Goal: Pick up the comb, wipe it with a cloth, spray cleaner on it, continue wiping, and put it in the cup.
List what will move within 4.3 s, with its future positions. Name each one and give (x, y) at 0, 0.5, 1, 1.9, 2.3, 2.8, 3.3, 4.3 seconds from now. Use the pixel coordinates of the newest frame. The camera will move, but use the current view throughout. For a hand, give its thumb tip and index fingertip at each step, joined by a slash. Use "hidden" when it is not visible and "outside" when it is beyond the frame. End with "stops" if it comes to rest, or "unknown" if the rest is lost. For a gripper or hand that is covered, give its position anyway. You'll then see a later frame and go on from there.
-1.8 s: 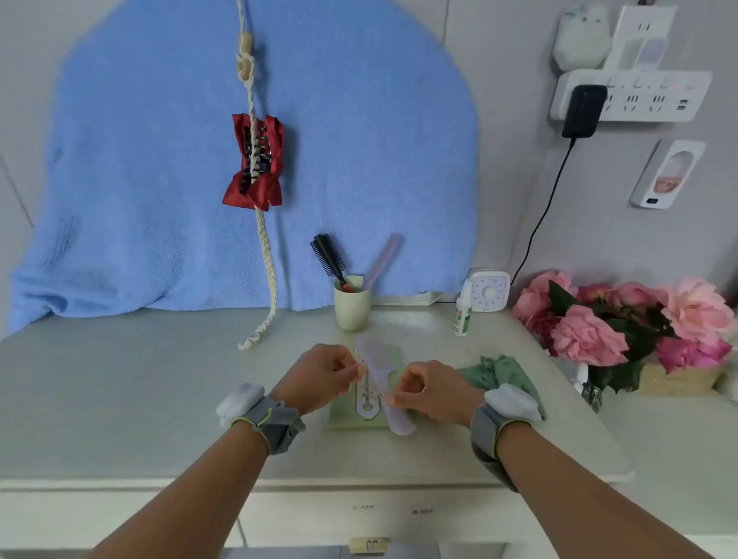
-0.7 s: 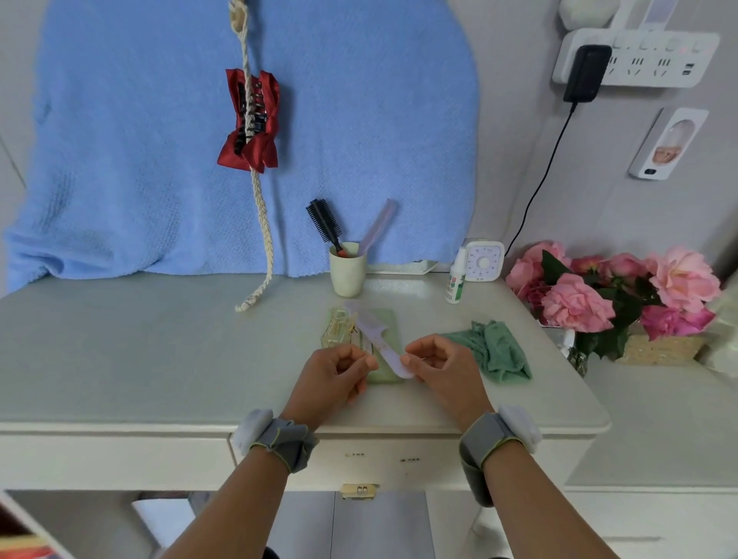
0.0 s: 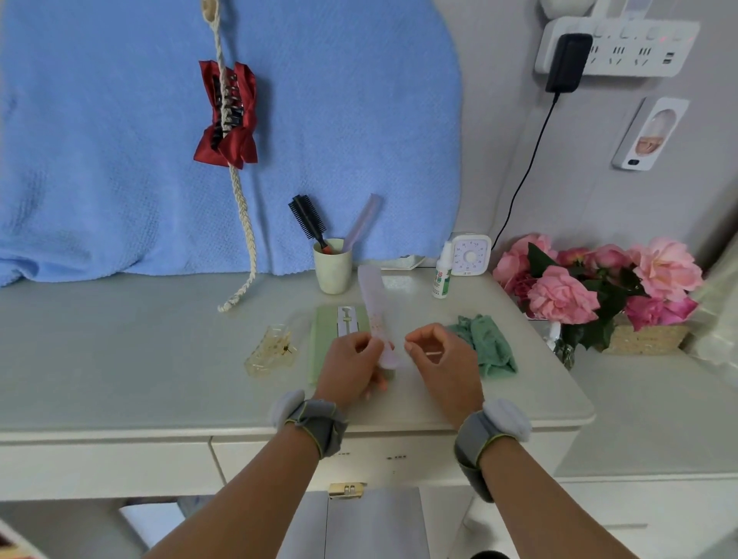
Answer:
wide lilac comb with handle: (376, 313) (369, 305) (377, 302) (385, 315) (383, 318) (369, 269) (394, 199) (353, 218)
green cloth: (484, 343) (436, 341) (374, 330) (395, 305) (394, 307) (423, 268) (395, 234) (380, 261)
left hand: (376, 343)/(389, 356) (368, 339)/(382, 348) (365, 348)/(369, 359) (369, 351)/(385, 348) (369, 352)/(382, 351) (365, 332)/(377, 316) (398, 262)/(379, 213) (353, 224)/(357, 246)
right hand: (407, 343)/(408, 340) (438, 343)/(434, 338) (363, 332)/(359, 325) (398, 299)/(393, 296) (386, 307)/(380, 304) (438, 249)/(430, 247) (402, 220)/(397, 233) (370, 262)/(374, 254)

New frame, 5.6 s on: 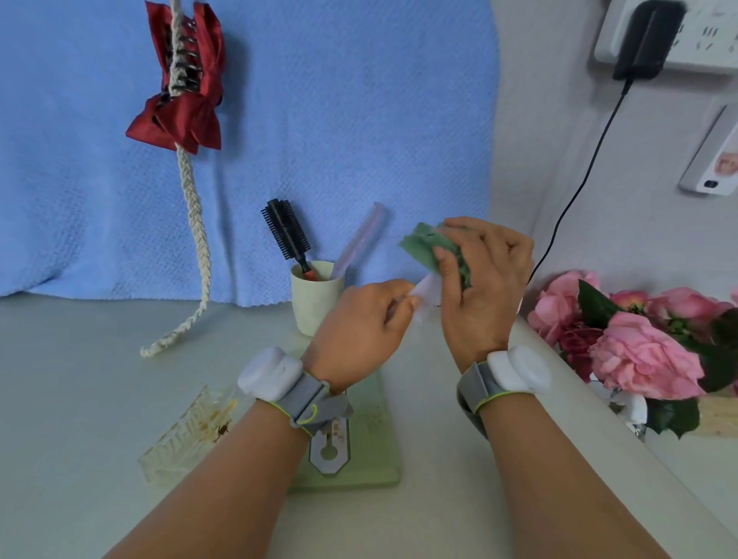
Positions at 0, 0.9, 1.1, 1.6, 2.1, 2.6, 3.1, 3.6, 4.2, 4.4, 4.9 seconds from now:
wide lilac comb with handle: (429, 288) (388, 273) (386, 276) (382, 279) (379, 278) (369, 275) (344, 251) (321, 234) (326, 236) (327, 237) (351, 243)
green cloth: (438, 251) (425, 353) stops
small white spray bottle with green label: (469, 304) (469, 304) (469, 304) (463, 296) (431, 279) (411, 283) (408, 282) (404, 295) (409, 291) (413, 290) (418, 286)
left hand: (414, 296)/(392, 322) (381, 268)/(389, 288) (379, 269)/(388, 290) (375, 274)/(382, 300) (370, 271)/(382, 293) (363, 267)/(375, 290) (344, 262)/(359, 246) (337, 257)/(331, 234) (343, 256)/(333, 233) (346, 257)/(334, 233) (367, 269)/(354, 239)
right hand: (443, 242)/(436, 236) (424, 279)/(435, 308) (460, 270)/(485, 277) (448, 308)/(469, 291) (411, 276)/(434, 261) (387, 296)/(417, 271) (392, 285)/(399, 235) (388, 294)/(380, 265) (393, 290)/(384, 263) (397, 288)/(390, 261) (400, 285)/(396, 255)

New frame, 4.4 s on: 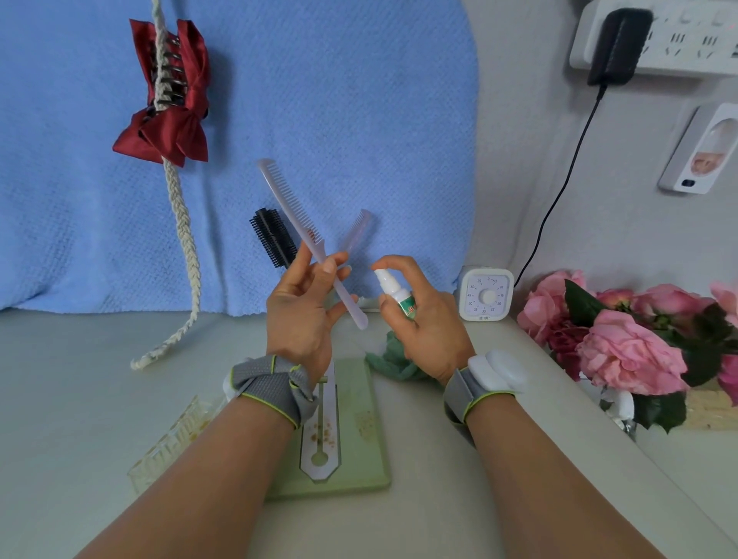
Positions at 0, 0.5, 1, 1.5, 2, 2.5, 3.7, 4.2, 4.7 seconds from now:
wide lilac comb with handle: (314, 244) (337, 250) (339, 252) (341, 255) (339, 263) (326, 250) (322, 244) (337, 252) (346, 255)
green cloth: (395, 362) (395, 362) (395, 362) (395, 362) (410, 357) (357, 279) (365, 319) (365, 325) (360, 327)
small white spray bottle with green label: (397, 294) (401, 290) (453, 279) (474, 293) (469, 309) stops
left hand: (333, 264)/(321, 240) (354, 275)/(341, 246) (354, 278)/(341, 249) (354, 279)/(343, 251) (348, 277)/(344, 257) (336, 274)/(354, 263) (324, 246)/(330, 249) (335, 258)/(348, 259) (344, 259)/(353, 259)
right hand: (384, 293)/(377, 267) (387, 289)/(382, 260) (440, 286)/(448, 265) (465, 304)/(498, 286) (401, 372)/(403, 354) (364, 304)/(346, 285) (350, 307)/(359, 305) (356, 304)/(362, 320) (355, 301)/(344, 302)

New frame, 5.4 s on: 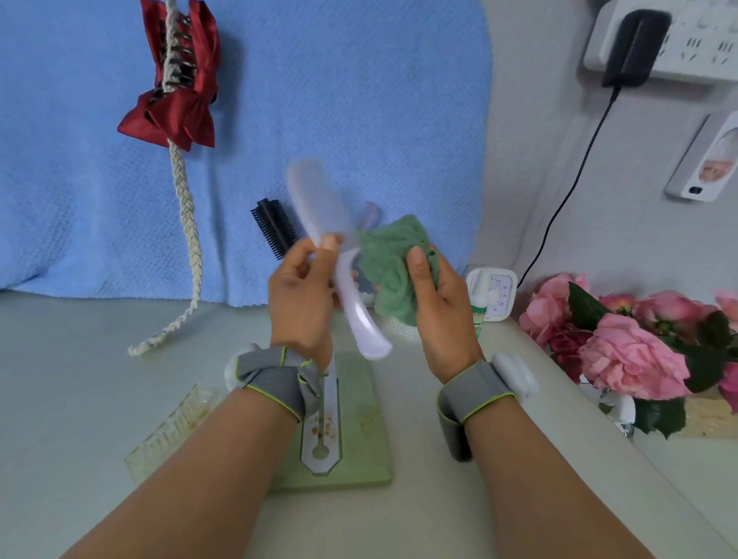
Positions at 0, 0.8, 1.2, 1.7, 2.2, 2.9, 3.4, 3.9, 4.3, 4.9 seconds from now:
wide lilac comb with handle: (340, 254) (406, 266) (406, 277) (413, 293) (414, 291) (425, 253) (415, 295) (390, 264) (386, 264) (406, 278)
green cloth: (395, 265) (425, 285) (434, 286) (458, 275) (477, 279) (423, 290) (470, 285) (472, 286) (470, 299) (466, 271)
left hand: (333, 239)/(347, 240) (394, 273)/(410, 240) (390, 272)/(414, 246) (403, 286)/(424, 261) (400, 285)/(426, 261) (395, 299)/(402, 240) (418, 319)/(415, 260) (368, 270)/(374, 238) (376, 263)/(376, 242) (393, 275)/(386, 306)
right hand: (414, 252)/(395, 245) (419, 246)/(416, 251) (433, 246)/(430, 264) (454, 242)/(455, 243) (487, 239)/(475, 253) (417, 260)/(414, 264) (476, 254)/(472, 251) (478, 242)/(461, 257) (463, 258)/(465, 282) (504, 245)/(468, 230)

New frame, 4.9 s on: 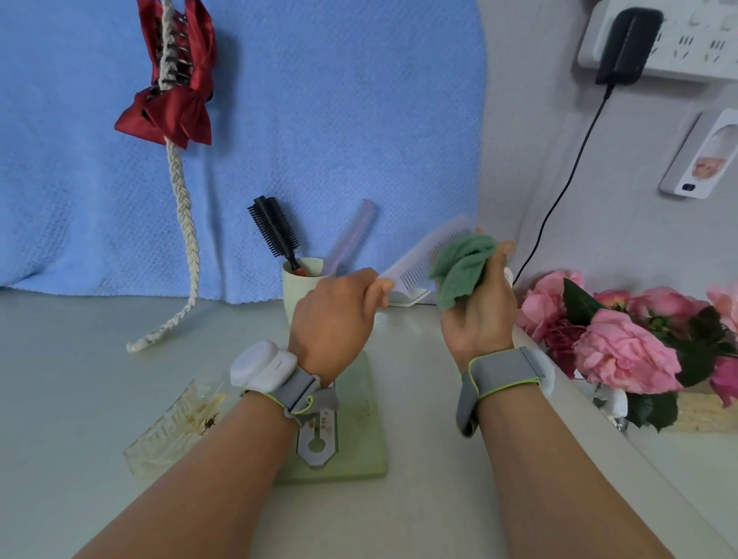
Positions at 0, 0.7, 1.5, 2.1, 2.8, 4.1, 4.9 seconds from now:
wide lilac comb with handle: (401, 274) (386, 279) (385, 246) (373, 235) (359, 241) (370, 255) (284, 200)
green cloth: (461, 267) (440, 280) (427, 275) (414, 276) (384, 297) (425, 272) (398, 301)
left hand: (388, 271)/(381, 302) (372, 261)/(359, 295) (364, 252)/(370, 287) (366, 263)/(373, 280) (354, 246)/(348, 275) (363, 256)/(365, 258) (278, 204)/(284, 220)
right hand: (498, 241)/(463, 226) (449, 242)/(425, 260) (422, 247)/(406, 247) (427, 243)/(395, 245) (359, 290)/(362, 297) (403, 255)/(404, 259) (381, 283)/(377, 292)

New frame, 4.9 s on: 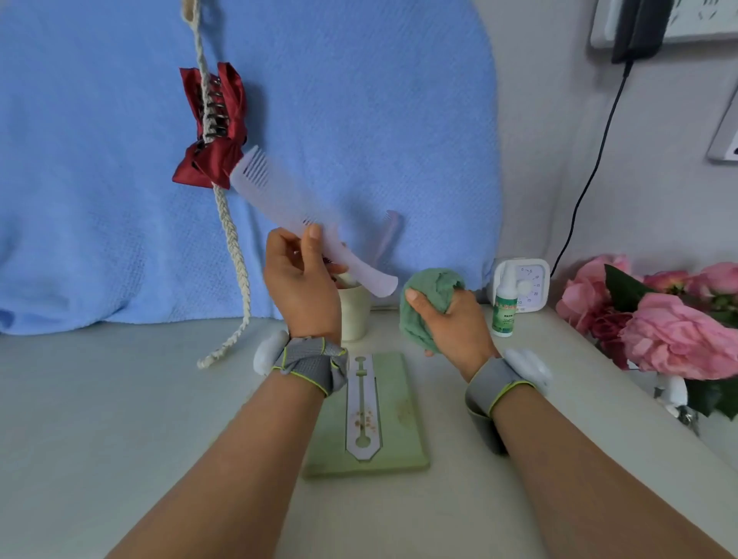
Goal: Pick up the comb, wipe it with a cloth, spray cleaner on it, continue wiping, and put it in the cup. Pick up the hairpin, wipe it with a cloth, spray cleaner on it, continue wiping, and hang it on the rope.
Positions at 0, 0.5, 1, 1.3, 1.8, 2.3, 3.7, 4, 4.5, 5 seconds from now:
wide lilac comb with handle: (314, 225) (313, 221) (338, 253) (325, 255) stops
green cloth: (429, 303) (426, 313) (420, 311) (397, 321) (401, 325) (399, 325) (411, 299) (416, 298) (431, 288) (419, 296)
clear amber hair claw clip: (245, 429) (245, 429) (245, 429) (245, 429) (245, 429) (279, 423) (407, 326) (396, 305) (419, 321) (418, 325)
left hand: (309, 228)/(316, 241) (299, 212)/(302, 233) (329, 258)/(324, 256) (305, 317)/(302, 311) (281, 385)/(249, 404) (289, 380)/(275, 391) (388, 286)/(389, 288) (375, 280)/(381, 285) (399, 299)/(405, 304) (388, 287)/(394, 288)
right hand: (411, 288)/(408, 297) (405, 300)/(410, 312) (396, 307)/(412, 294) (374, 329)/(386, 305) (379, 331)/(388, 312) (377, 332)/(386, 313) (403, 290)/(423, 303) (415, 286)/(417, 285) (420, 273)/(444, 296) (418, 278)/(432, 291)

